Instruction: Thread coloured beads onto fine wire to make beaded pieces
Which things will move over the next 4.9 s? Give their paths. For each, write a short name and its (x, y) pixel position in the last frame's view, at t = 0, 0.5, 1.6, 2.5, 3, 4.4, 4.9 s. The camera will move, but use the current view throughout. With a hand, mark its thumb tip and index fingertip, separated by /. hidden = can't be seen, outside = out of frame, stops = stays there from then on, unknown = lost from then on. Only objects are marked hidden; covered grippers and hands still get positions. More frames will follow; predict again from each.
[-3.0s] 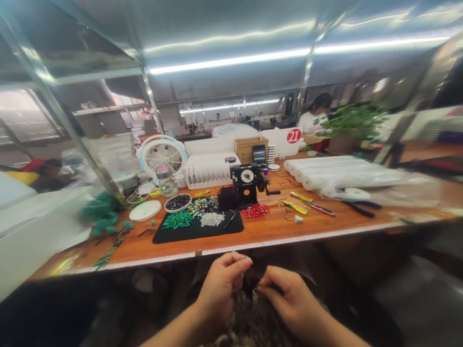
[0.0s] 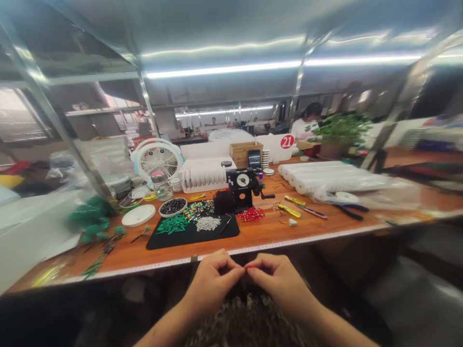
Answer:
fine wire with small red piece: (245, 268) (241, 274) (182, 238) (186, 231) hidden (190, 175) (195, 192)
left hand: (244, 269)/(239, 281) (241, 273)/(238, 284) (178, 238)/(173, 251) (182, 231)/(178, 243) (186, 212)/(185, 223) (190, 175)/(189, 180) (195, 194)/(195, 198)
right hand: (247, 270)/(245, 276) (244, 268)/(250, 275) (231, 220)/(231, 220) (232, 218)/(230, 223) (222, 217)/(219, 218) (196, 173)/(194, 173) (194, 171)/(192, 175)

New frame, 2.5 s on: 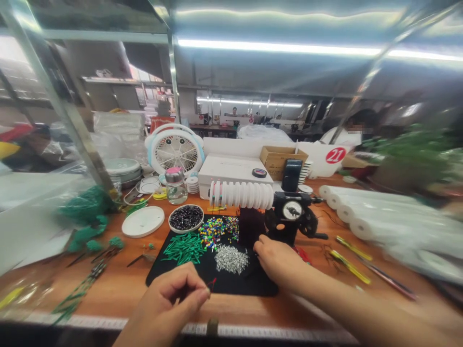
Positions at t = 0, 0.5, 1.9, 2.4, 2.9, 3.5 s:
row of white spools on a spindle: (242, 196) (242, 196) (242, 196) (231, 195) stops
fine wire with small red piece: (213, 285) hidden (223, 186) (225, 211) stops
left hand: (208, 288)/(198, 306) (216, 253)/(210, 266) (225, 188)/(222, 195) (226, 215)/(225, 221) stops
right hand: (267, 253)/(261, 257) (254, 250)/(248, 250) (231, 182)/(228, 182) (229, 180)/(223, 184) (225, 181)/(219, 184) (228, 188)/(217, 186)

